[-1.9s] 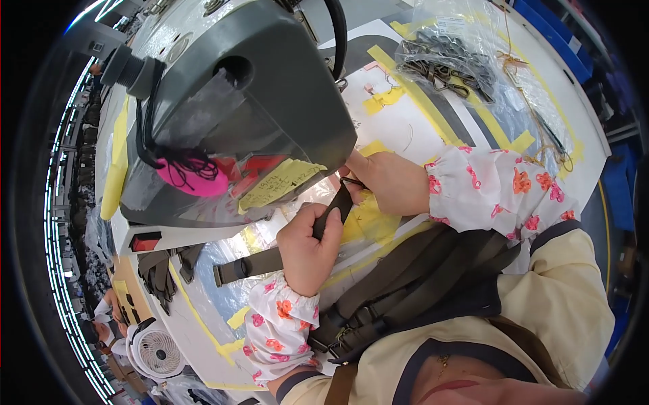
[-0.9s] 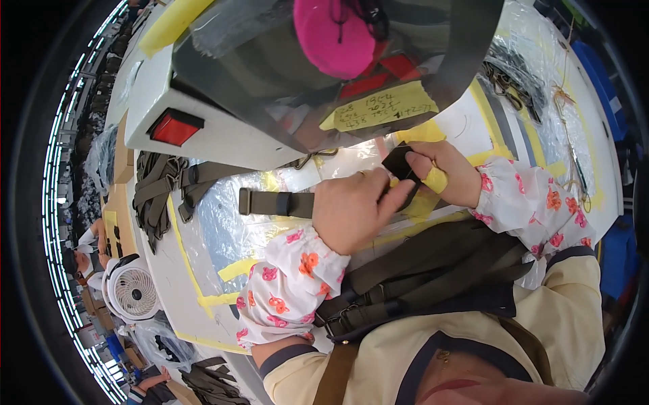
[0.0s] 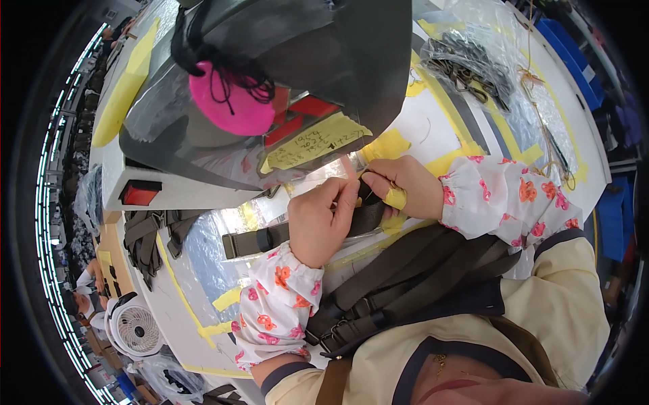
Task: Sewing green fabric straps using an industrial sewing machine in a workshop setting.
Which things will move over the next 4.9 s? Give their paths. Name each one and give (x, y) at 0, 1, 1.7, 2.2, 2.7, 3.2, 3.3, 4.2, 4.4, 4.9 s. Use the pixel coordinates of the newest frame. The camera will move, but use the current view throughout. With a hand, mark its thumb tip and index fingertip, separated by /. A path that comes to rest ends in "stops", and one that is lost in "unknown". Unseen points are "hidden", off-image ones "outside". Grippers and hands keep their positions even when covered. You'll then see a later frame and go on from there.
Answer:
olive green webbing strap with buckle: (284, 234) (286, 232) (308, 190) (315, 193) (300, 196) (278, 201) (275, 203) (275, 199) (272, 199) (233, 209)
metal swivel snap hook: hidden (397, 201) (388, 156) (382, 149) (376, 152) (369, 154) hidden hidden hidden hidden
left hand: (352, 189)/(348, 179) (371, 203)/(369, 188) (328, 183)/(339, 165) (343, 191)/(348, 168) (350, 197)/(350, 183) (332, 184)/(344, 166) (335, 184)/(349, 166) (330, 180)/(339, 163) (330, 176)/(337, 162) (313, 164)/(316, 155)
right hand: (366, 179)/(376, 191) (364, 164)/(367, 173) (364, 164)/(362, 149) (384, 155)/(366, 147) (378, 172)/(364, 159) (379, 169)/(368, 158) (377, 170)/(367, 161) (379, 168)/(367, 160) (377, 163)/(367, 161) (369, 145)/(362, 142)

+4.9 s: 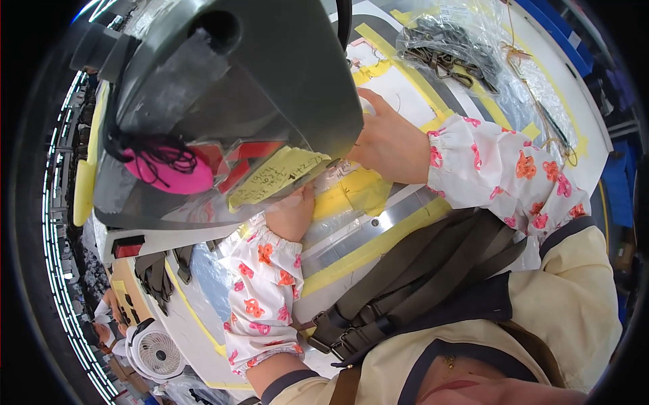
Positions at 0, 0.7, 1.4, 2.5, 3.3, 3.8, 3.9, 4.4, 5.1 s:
olive green webbing strap with buckle: (228, 235) (259, 226) (255, 227) (268, 212) (232, 233) (232, 233) (232, 233) (183, 264) hidden
metal swivel snap hook: hidden hidden hidden (344, 165) (298, 209) (298, 209) (298, 209) hidden hidden
olive green webbing strap with buckle: hidden hidden hidden (382, 278) (366, 286) (315, 244) (317, 231) (317, 220) (276, 252)
metal swivel snap hook: hidden hidden hidden hidden hidden hidden hidden (443, 82) (385, 155)
left hand: (305, 177)/(307, 167) (327, 193)/(333, 180) (325, 189)/(332, 179) (228, 247)/(221, 225) (316, 325)/(301, 308) (247, 298)/(246, 292) (237, 281)/(235, 272) (252, 205)/(244, 196) (345, 201)/(333, 197)
right hand: (357, 151)/(350, 149) (362, 174)/(352, 168) (366, 169)/(362, 167) (369, 157)/(363, 155) (382, 292)/(372, 260) (387, 224)/(383, 205) (403, 168)/(403, 153) (452, 86)/(444, 76) (388, 166)/(380, 158)

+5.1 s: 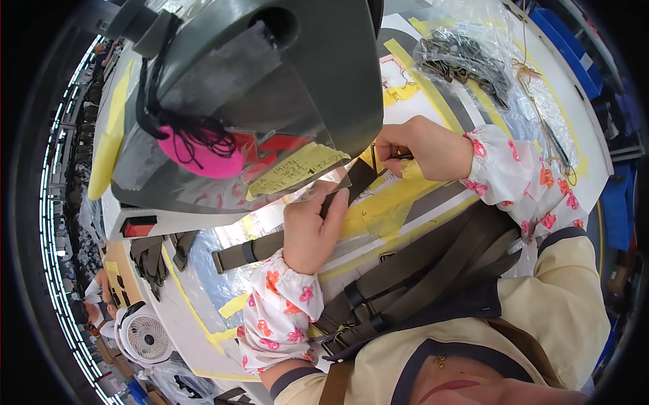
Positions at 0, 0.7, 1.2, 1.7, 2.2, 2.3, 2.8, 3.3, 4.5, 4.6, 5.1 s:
olive green webbing strap with buckle: (276, 243) (280, 243) (288, 241) (302, 243) (343, 233) (346, 232) (317, 216) (307, 195) (269, 221) (271, 218) (272, 212)
metal swivel snap hook: (393, 156) hidden hidden hidden hidden hidden (406, 199) (381, 155) (356, 162) (358, 160) hidden
left hand: (350, 197)/(339, 192) (358, 199)/(348, 189) (350, 193)/(348, 177) (359, 198)/(361, 175) (351, 192)/(350, 196) (352, 193)/(351, 193) (350, 199)/(348, 174) (337, 186)/(344, 164) (341, 193)/(349, 173) stops
right hand: (395, 167)/(388, 158) (354, 190)/(366, 195) (365, 186)/(377, 203) (365, 173)/(370, 194) (365, 183)/(372, 191) (364, 181)/(373, 190) (361, 164)/(353, 186) (365, 180)/(362, 147) (378, 178)/(363, 167) stops

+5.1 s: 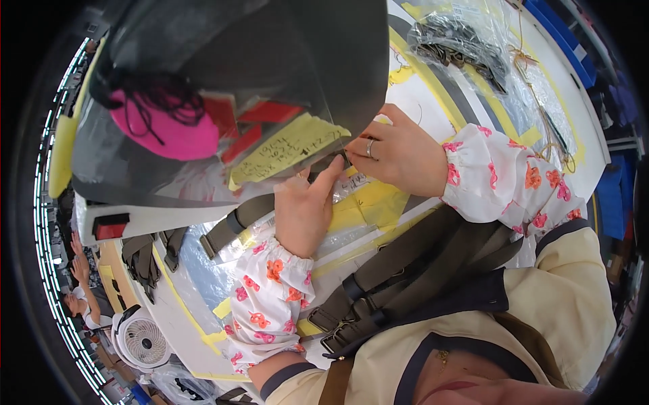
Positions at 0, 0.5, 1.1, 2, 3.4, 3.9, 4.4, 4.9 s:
olive green webbing strap with buckle: (264, 205) (255, 208) (245, 211) (226, 220) (211, 220) (277, 180) (221, 195) hidden
olive green webbing strap with buckle: hidden hidden hidden hidden (397, 250) (397, 250) (397, 250) (384, 261)
left hand: (331, 179)/(341, 160) (326, 175)/(332, 159) (322, 166)/(325, 154) (321, 165)/(329, 150) (311, 160)/(317, 146) (217, 225)/(207, 207) (158, 221)/(155, 200) (346, 312)/(333, 288)
right hand: (372, 166)/(359, 159) (375, 163)/(365, 156) (372, 150)/(366, 148) (369, 148)/(357, 140) (365, 135)/(344, 130) (372, 145)/(363, 138) (299, 198)/(284, 190) (416, 260)/(401, 227)

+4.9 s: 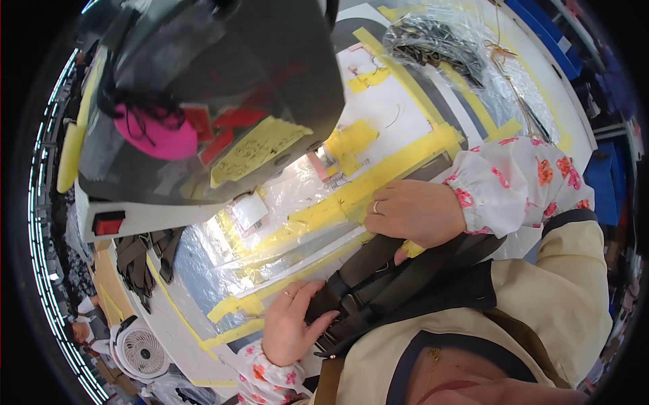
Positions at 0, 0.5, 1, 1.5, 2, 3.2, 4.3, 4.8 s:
olive green webbing strap with buckle: (367, 260) (288, 223) (263, 237) (256, 243) (266, 240) (266, 241) (305, 209) (295, 183)
metal swivel snap hook: hidden hidden (426, 35) (353, 154) hidden hidden (389, 182) (357, 136)
left hand: (334, 312)/(319, 289) (218, 278)/(217, 270) (339, 199)/(329, 174) (322, 183)/(317, 184) (348, 189)/(337, 182) (332, 184)/(327, 178) (325, 194)/(323, 169) (326, 180)/(331, 159)
right hand: (399, 258)/(381, 226) (423, 86)/(415, 78) (426, 45)/(426, 38) (358, 169)/(357, 151) (331, 185)/(343, 191) (340, 170)/(349, 186) (339, 154)/(340, 179) (355, 148)/(336, 130)

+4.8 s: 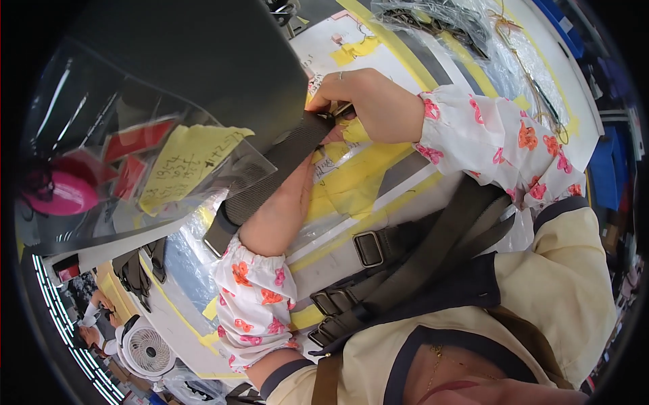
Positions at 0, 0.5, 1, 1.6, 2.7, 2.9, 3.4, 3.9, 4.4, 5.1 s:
olive green webbing strap with buckle: (274, 170) (258, 180) (236, 198) (228, 201) (215, 214) (217, 209) (190, 229) (203, 221) (216, 212) (203, 215)
left hand: (308, 165)/(312, 141) (308, 169)/(308, 146) (300, 176)/(302, 154) (301, 169)/(310, 147) (285, 166)/(292, 148) (282, 168)/(291, 148) (268, 157)/(279, 140) (269, 155)/(275, 137) (290, 171)/(295, 162) (279, 160)/(290, 147)
right hand: (340, 126)/(317, 107) (330, 139)/(311, 123) (335, 154)/(320, 142) (342, 146)/(331, 141) (335, 144)/(329, 141) (336, 142)/(330, 141) (332, 123)/(323, 123) (330, 118)/(310, 115) (331, 142)/(323, 139) (331, 131)/(321, 131)

